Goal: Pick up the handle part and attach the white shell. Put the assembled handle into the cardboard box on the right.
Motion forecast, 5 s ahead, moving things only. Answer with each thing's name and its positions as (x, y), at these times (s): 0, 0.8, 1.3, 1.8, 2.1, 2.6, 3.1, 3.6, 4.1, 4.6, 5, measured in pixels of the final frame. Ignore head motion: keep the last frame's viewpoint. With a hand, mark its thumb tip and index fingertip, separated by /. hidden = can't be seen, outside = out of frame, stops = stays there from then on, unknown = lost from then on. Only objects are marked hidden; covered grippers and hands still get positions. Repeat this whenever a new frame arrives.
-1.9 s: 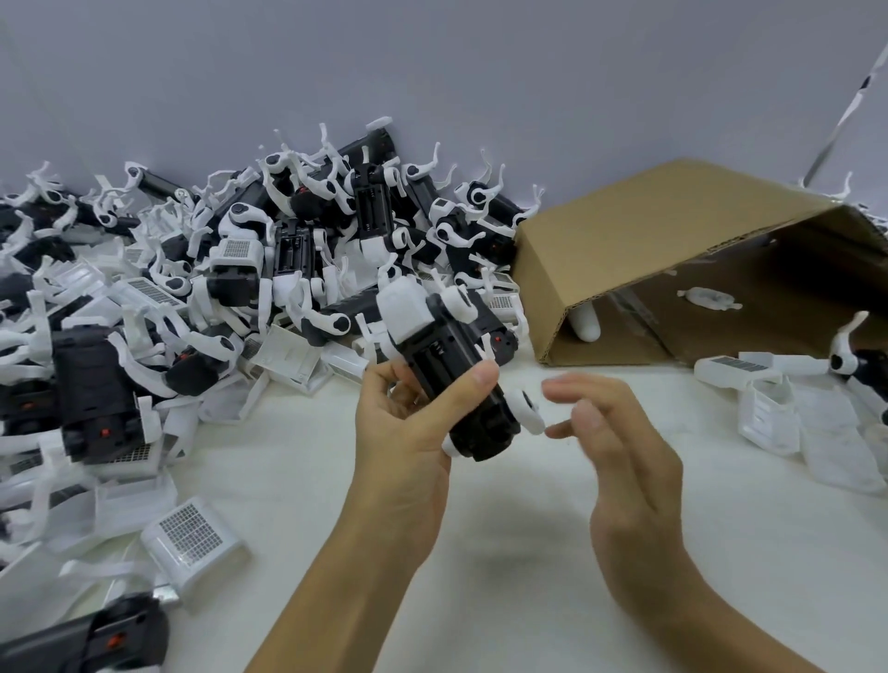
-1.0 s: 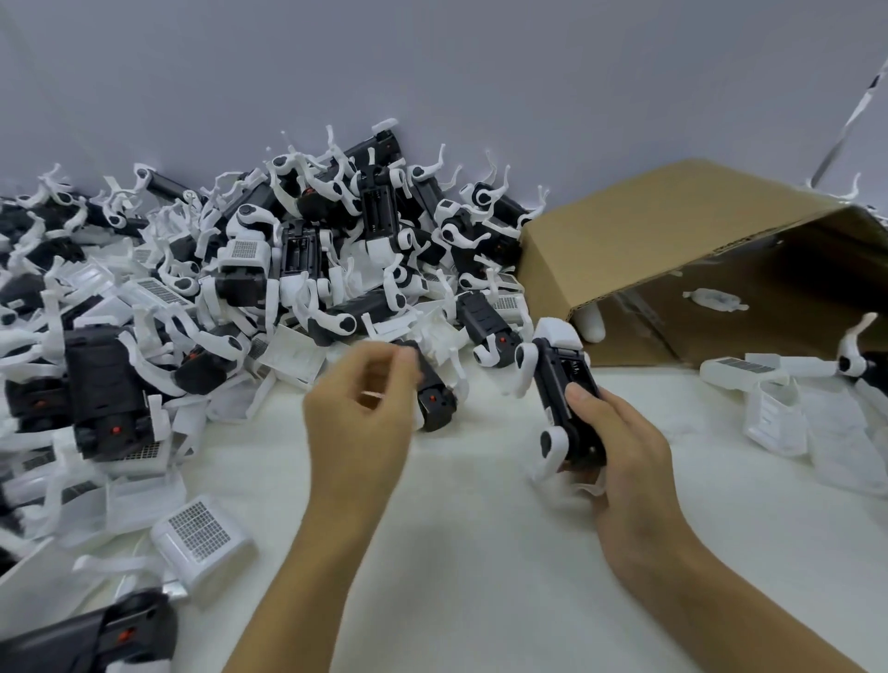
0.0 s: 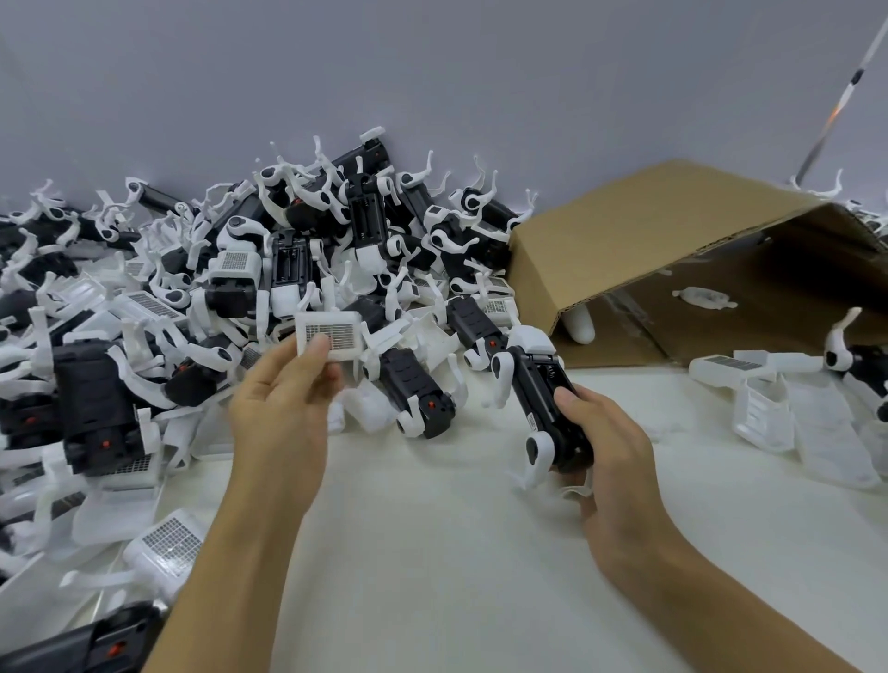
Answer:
black handle with white legs: (545, 402) (529, 398) (548, 384) (533, 373) (519, 382) (527, 397) (526, 410) (515, 405) (507, 463) (608, 331) outside
white shell with grille: (330, 334) (457, 357) (501, 377) (501, 386) (515, 397) (532, 418) (535, 424) (513, 408) (482, 461) (593, 327) hidden
black handle with white legs: (413, 389) (413, 389) (413, 389) (413, 389) (413, 389) (413, 389) (413, 389) (413, 389) (413, 389) (391, 360) (448, 318)
left hand: (333, 341)/(327, 331) (431, 378)/(430, 337) (518, 398)/(454, 401) (541, 407)/(496, 386) (557, 419)/(520, 388) (563, 445)/(531, 390) (519, 402)/(527, 388) (516, 399)/(485, 415) (416, 420)/(415, 370) (422, 370)/(406, 365) (411, 367)/(426, 346)
right hand: (557, 397)/(534, 391) (524, 425)/(552, 360) (548, 400)/(566, 340) (537, 412)/(571, 334) (551, 408)/(556, 342) (531, 407)/(546, 342) (540, 399)/(543, 339) (549, 405)/(564, 341) (524, 468)/(511, 458) (641, 402)/(650, 329) (816, 154)/outside

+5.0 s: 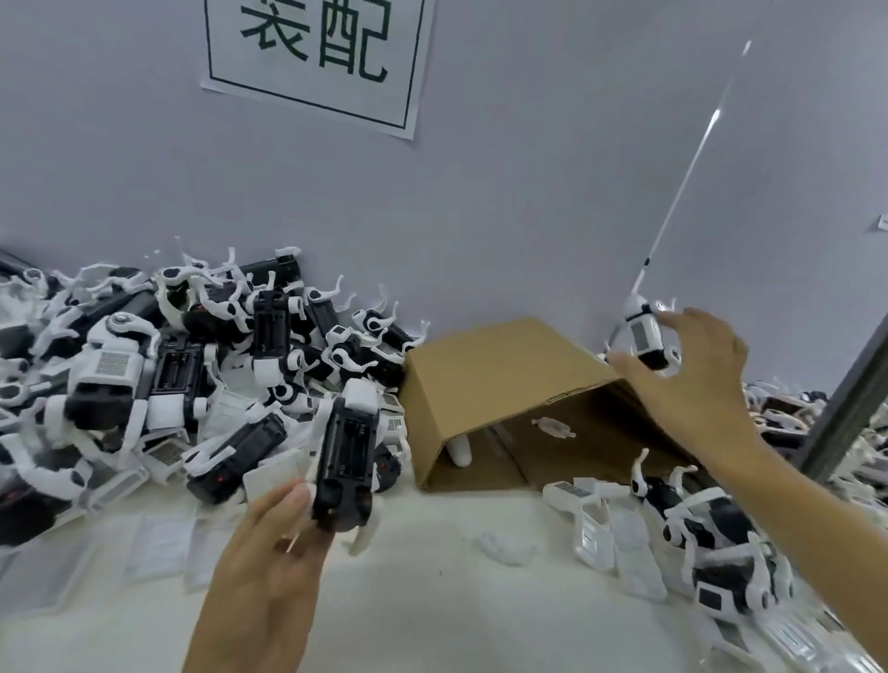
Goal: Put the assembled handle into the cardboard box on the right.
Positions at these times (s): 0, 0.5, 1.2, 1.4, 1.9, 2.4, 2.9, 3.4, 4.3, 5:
black handle with white legs: (347, 455) (381, 507) (369, 506) (367, 501) (373, 492) (393, 541) (403, 551) (346, 474) (360, 508) (360, 508)
left hand: (304, 500)/(319, 475) (366, 516)/(386, 504) (371, 525)/(386, 510) (371, 521)/(385, 506) (372, 541)/(365, 479) (356, 553)/(367, 510) (393, 563)/(378, 505) (341, 495)/(334, 468) (344, 506)/(385, 508) (341, 502)/(384, 503)
right hand: (607, 356)/(640, 319) (351, 601)/(369, 525) (363, 608)/(387, 545) (369, 598)/(390, 535) (371, 601)/(422, 484) (371, 603)/(416, 507) (465, 517)/(427, 553) (465, 516)/(417, 541) (360, 619)/(373, 588) (357, 613)/(366, 570)

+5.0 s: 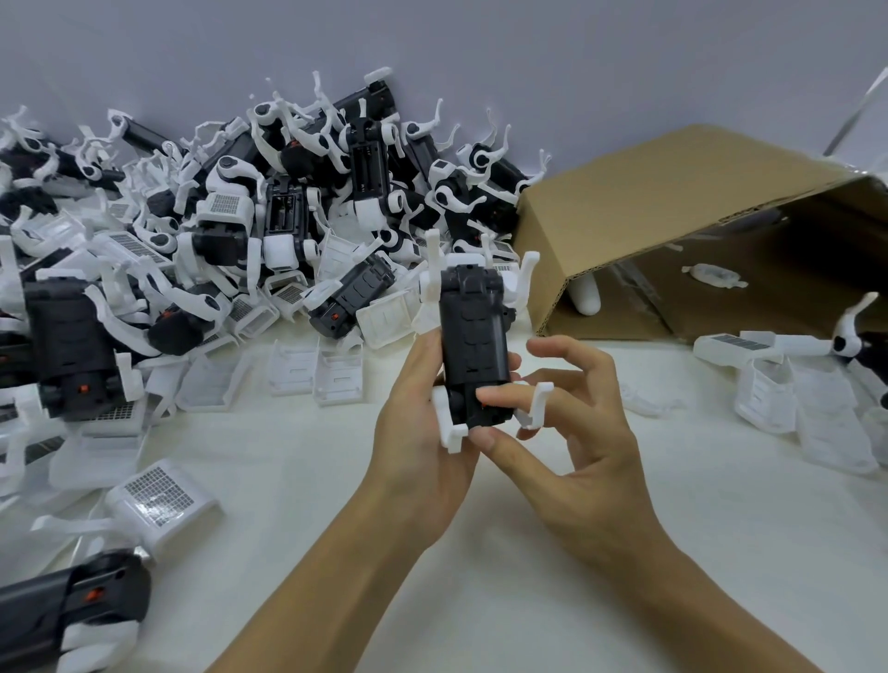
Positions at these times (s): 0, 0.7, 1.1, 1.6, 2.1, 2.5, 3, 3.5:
black handle with white legs: (475, 346) (471, 347) (532, 370) (555, 366) (531, 371) (530, 368) (530, 373) (535, 377)
white shell with grille: (340, 375) (340, 375) (340, 375) (342, 363) (499, 346) (513, 344) (519, 372) (529, 381)
left hand: (450, 328)/(499, 334) (452, 330)/(502, 343) (518, 340)/(508, 373) (358, 346)/(358, 324) (473, 357)/(490, 333) (523, 377)/(497, 336) (546, 404)/(511, 353) (516, 353)/(524, 366)
right hand: (472, 435)/(479, 393) (463, 444)/(475, 413) (513, 390)/(478, 375) (566, 364)/(523, 368) (538, 375)/(489, 377) (533, 369)/(491, 363) (560, 352)/(483, 374) (541, 357)/(501, 355)

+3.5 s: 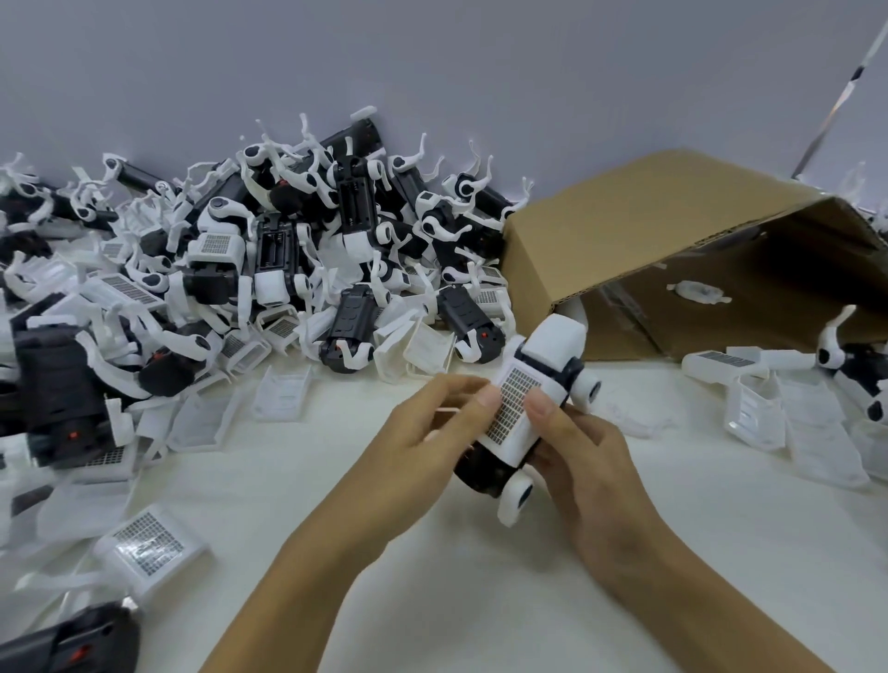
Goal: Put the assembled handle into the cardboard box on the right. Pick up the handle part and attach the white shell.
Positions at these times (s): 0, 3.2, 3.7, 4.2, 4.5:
black handle with white legs: (352, 326) (431, 383) (454, 362) (449, 364) (453, 397)
right hand: (525, 388)/(488, 385) (424, 463)/(479, 390) (440, 453)/(469, 385) (429, 452)/(461, 384) (436, 463)/(497, 333)

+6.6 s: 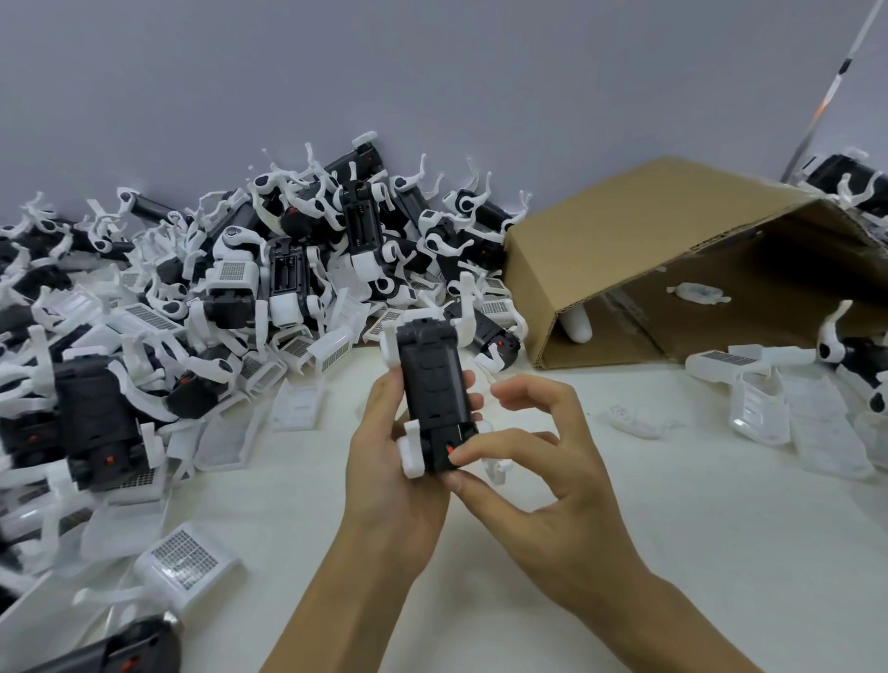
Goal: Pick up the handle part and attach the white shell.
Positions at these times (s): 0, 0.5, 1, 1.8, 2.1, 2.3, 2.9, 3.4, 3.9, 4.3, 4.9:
black handle with white legs: (436, 394) (441, 396) (438, 391) (531, 433) (528, 425) (514, 413) (501, 411) (497, 400) (516, 413) (491, 409) (509, 414)
white shell with grille: (296, 404) (296, 404) (296, 404) (296, 404) (331, 388) (353, 378) (485, 396) (490, 404) (511, 417) (497, 412) (516, 424)
left hand: (404, 359)/(459, 366) (408, 366)/(454, 373) (412, 381)/(447, 364) (397, 365)/(410, 348) (331, 426)/(322, 392) (338, 377)/(326, 349) (500, 382)/(497, 355) (530, 416)/(482, 367) (531, 448)/(510, 395) (467, 387)/(487, 383) (500, 410)/(508, 379)
right hand: (450, 477)/(452, 461) (447, 482)/(453, 454) (453, 468)/(450, 424) (507, 417)/(502, 407) (560, 381)/(515, 388) (543, 395)/(542, 414) (526, 392)/(519, 358) (533, 394)/(528, 350) (520, 408)/(526, 358) (517, 395)/(508, 347) (536, 401)/(531, 344)

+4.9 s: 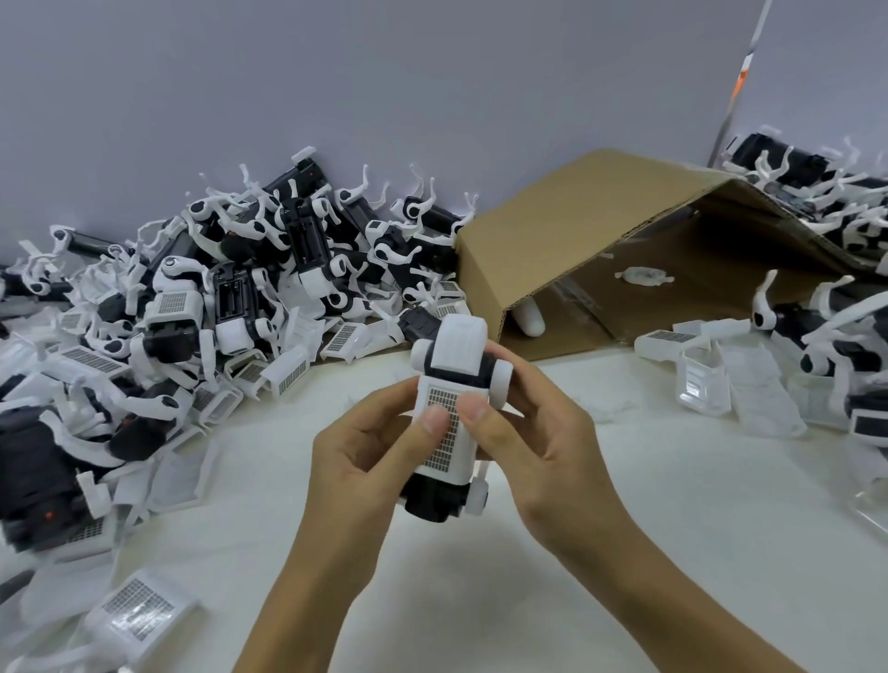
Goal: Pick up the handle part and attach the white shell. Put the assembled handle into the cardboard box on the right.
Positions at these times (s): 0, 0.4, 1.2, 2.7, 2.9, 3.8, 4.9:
black handle with white legs: (450, 419) (455, 414) (386, 449) hidden hidden hidden hidden
white shell with grille: (447, 430) (454, 423) (375, 471) hidden hidden hidden hidden
black handle with white legs: (419, 325) (419, 325) (419, 325) (415, 329) (378, 306) (429, 396) (462, 440)
left hand: (438, 417)/(450, 383) (458, 439)/(452, 383) (354, 455)/(343, 421) (377, 415)/(359, 390) (368, 391)/(378, 409) (442, 395)/(459, 388) (457, 464)/(427, 400)
right hand: (471, 403)/(464, 347) (472, 385)/(492, 320) (420, 477)/(424, 433) (455, 374)/(457, 360) (455, 354)/(438, 354) (438, 477)/(458, 411) (473, 399)/(468, 401)

